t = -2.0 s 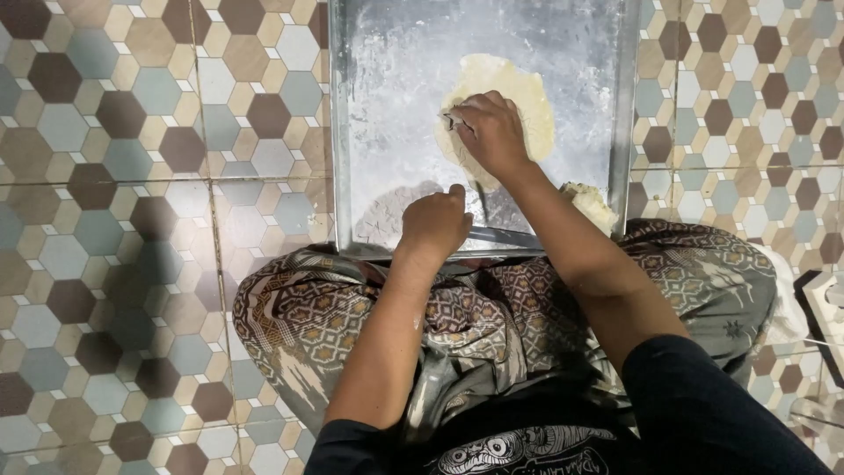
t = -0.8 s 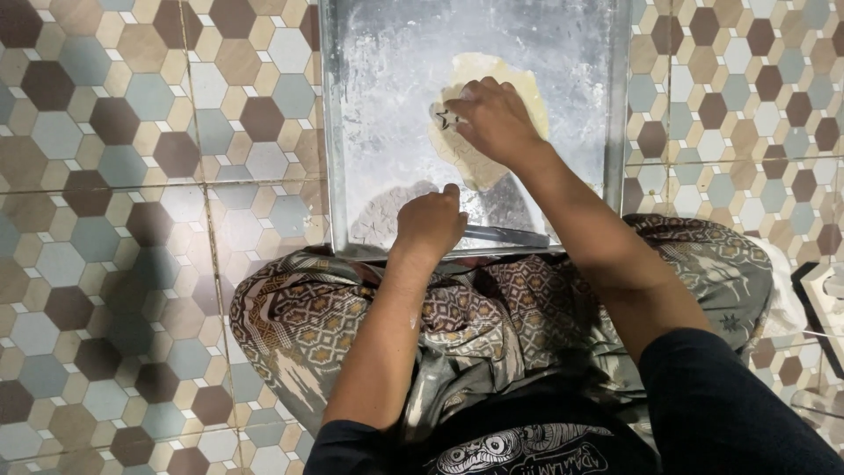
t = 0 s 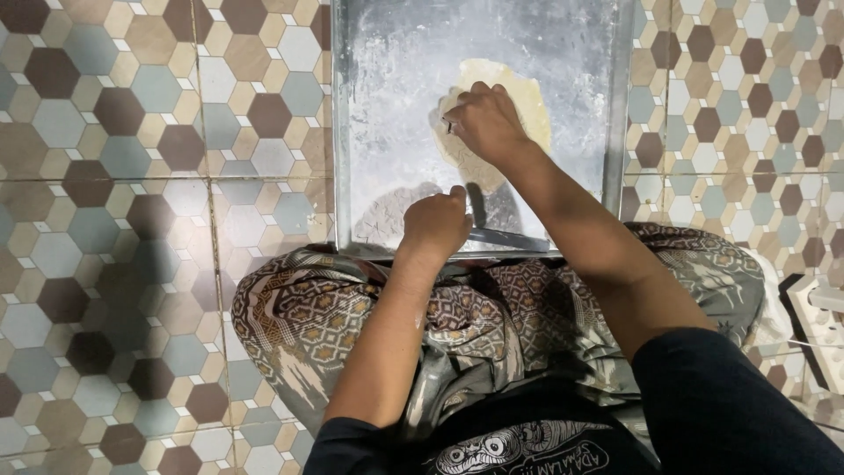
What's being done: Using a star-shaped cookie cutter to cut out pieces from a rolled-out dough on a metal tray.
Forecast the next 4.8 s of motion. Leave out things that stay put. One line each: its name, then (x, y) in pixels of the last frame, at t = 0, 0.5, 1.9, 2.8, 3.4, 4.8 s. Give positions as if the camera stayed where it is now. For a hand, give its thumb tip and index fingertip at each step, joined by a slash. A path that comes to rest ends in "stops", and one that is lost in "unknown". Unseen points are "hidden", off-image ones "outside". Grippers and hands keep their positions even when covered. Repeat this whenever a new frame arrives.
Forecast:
small metal star-shaped cookie cutter: (454, 123) (453, 118) (451, 117) (473, 107) (480, 105) (471, 106)
right hand: (462, 125)/(451, 121) (462, 124)/(455, 120) (458, 123)/(450, 113) (471, 114)/(471, 101) (484, 114)/(478, 102) (486, 113)/(471, 85)

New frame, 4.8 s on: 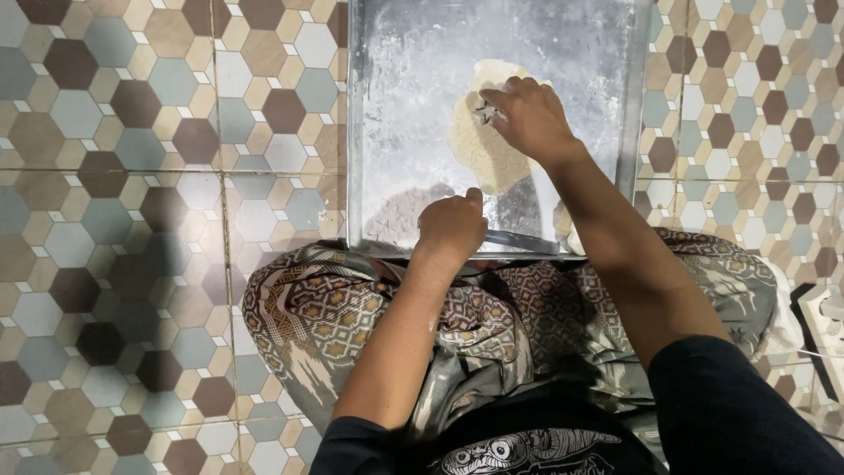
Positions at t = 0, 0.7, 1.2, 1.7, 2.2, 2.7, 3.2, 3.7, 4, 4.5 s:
right hand: (500, 120)/(487, 91) (510, 117)/(487, 86) (507, 114)/(490, 93) (498, 114)/(487, 107) (501, 117)/(491, 113) (493, 105)/(489, 117) (494, 106)/(489, 117) (490, 104)/(483, 114) (490, 106)/(481, 115) (492, 113)/(478, 113)

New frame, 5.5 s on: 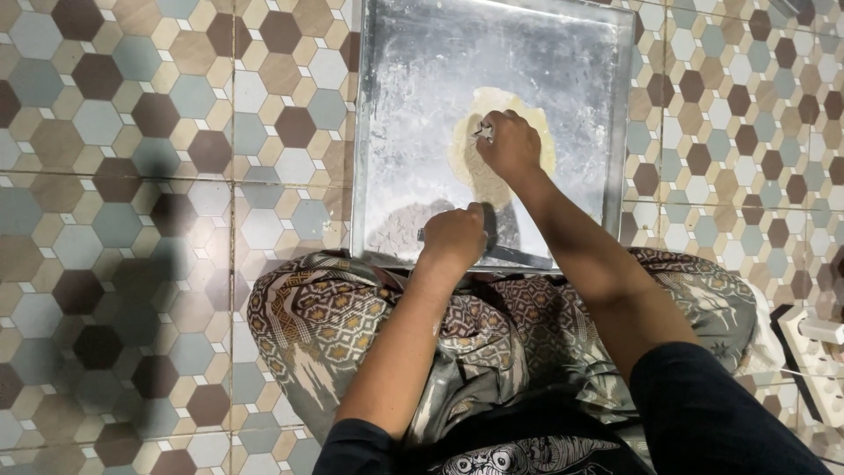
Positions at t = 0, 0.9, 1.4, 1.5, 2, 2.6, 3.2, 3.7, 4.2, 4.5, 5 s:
small metal star-shaped cookie cutter: (484, 132) (483, 131) (491, 118) (509, 108) (598, 226) (530, 272) (515, 273) (520, 281) (552, 268) (537, 256) (506, 230)
left hand: (473, 232)/(470, 222) (474, 233)/(469, 219) (476, 234)/(470, 220) (475, 232)/(471, 220) (476, 235)/(466, 221) (477, 251)/(467, 241) (491, 284)/(485, 280) (492, 291)/(481, 292) (536, 304)/(519, 284) (549, 256)/(533, 246) (513, 227)/(510, 228)
right hand: (483, 141)/(488, 129) (487, 139)/(488, 138) (497, 127)/(494, 129) (513, 115)/(509, 117) (598, 222)/(603, 223) (533, 283)/(532, 281) (513, 293)/(514, 286) (524, 290)/(521, 291) (555, 266)/(553, 268) (544, 276)/(539, 266) (541, 275)/(538, 258)

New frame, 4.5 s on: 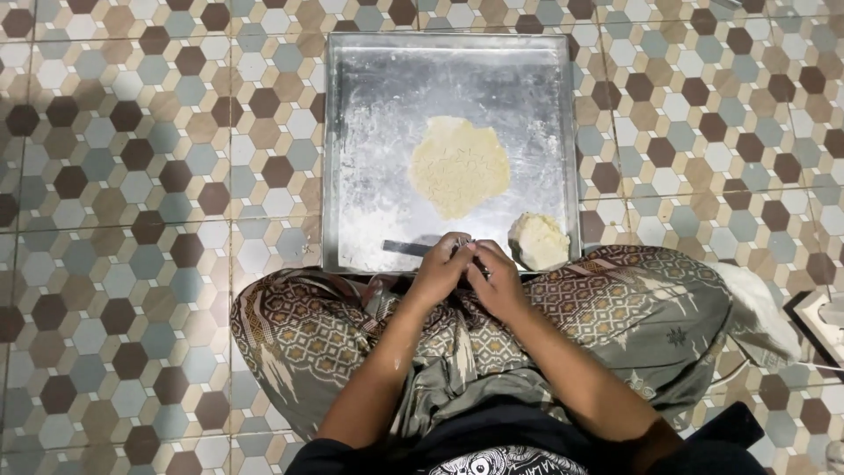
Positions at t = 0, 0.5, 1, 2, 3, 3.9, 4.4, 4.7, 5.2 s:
small metal star-shaped cookie cutter: (463, 245) (430, 224) (400, 146) (445, 134) stops
left hand: (469, 243)/(468, 239) (432, 221)/(437, 224) (402, 153)/(397, 147) (447, 137)/(445, 134) (441, 147)/(444, 132) (436, 143)/(444, 127) (438, 144)/(447, 131) (430, 142)/(444, 123) (433, 141)/(437, 135)
right hand: (469, 262)/(463, 254) (460, 260)/(456, 245) (454, 253)/(449, 254) (451, 241)/(448, 248) stops

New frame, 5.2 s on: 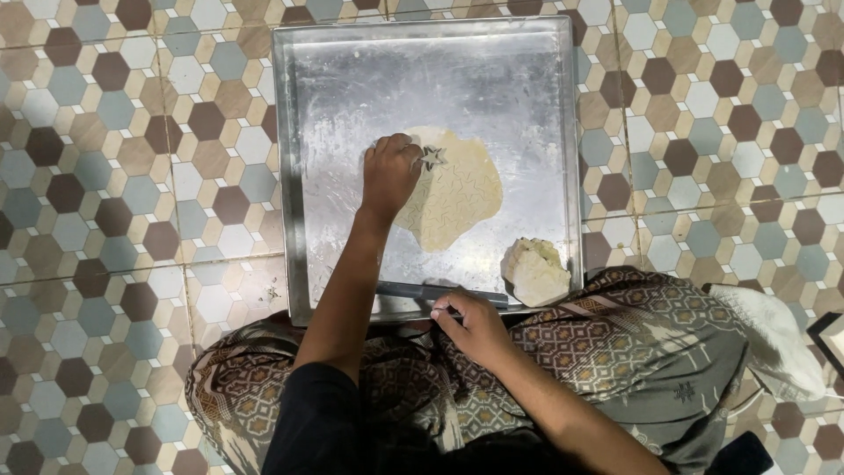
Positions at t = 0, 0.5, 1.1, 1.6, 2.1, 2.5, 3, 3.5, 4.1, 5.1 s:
left hand: (416, 163)/(420, 156) (419, 167)/(434, 147) (432, 167)/(439, 150) (433, 172)/(440, 151) (431, 173)/(440, 142) (373, 241)/(371, 204) (301, 214)/(300, 202) (308, 215)/(303, 199) (310, 215)/(307, 199) (317, 216)/(316, 199)
right hand: (438, 310)/(437, 310) (437, 310)/(438, 310) (438, 308)/(438, 307) (440, 307)/(437, 306) (439, 309)/(438, 307) (475, 256)/(476, 238) (455, 173)/(439, 148) (456, 162)/(434, 149) (453, 167)/(436, 151) (445, 169)/(440, 152)

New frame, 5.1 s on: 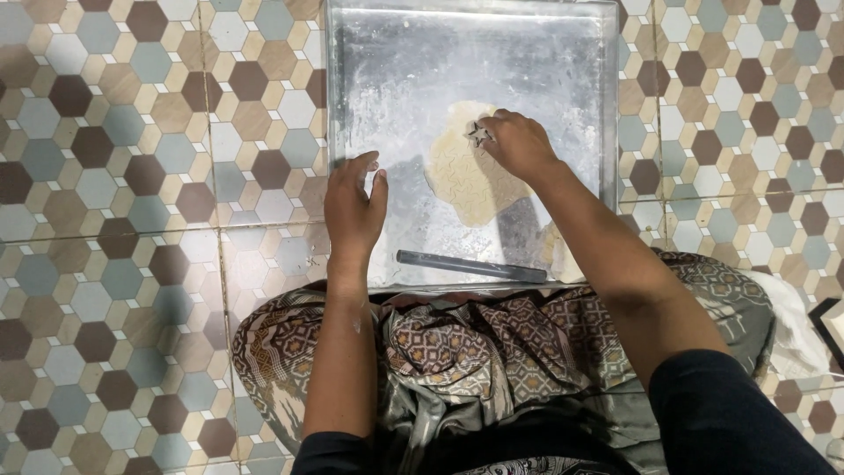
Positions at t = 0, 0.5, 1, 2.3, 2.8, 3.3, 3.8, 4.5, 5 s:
left hand: (380, 172)/(377, 157) (380, 173)/(378, 156) (380, 173)/(379, 157) (386, 178)/(384, 159) (393, 181)/(393, 161) (399, 181)/(399, 162) (404, 180)/(403, 164) stops
right hand: (489, 142)/(484, 126) (497, 131)/(488, 110) (482, 143)/(478, 124) (482, 129)/(483, 134) (475, 130)/(476, 134) (474, 129)/(477, 132) (475, 128)/(477, 131) (473, 129)/(473, 132) (480, 130)/(469, 128)

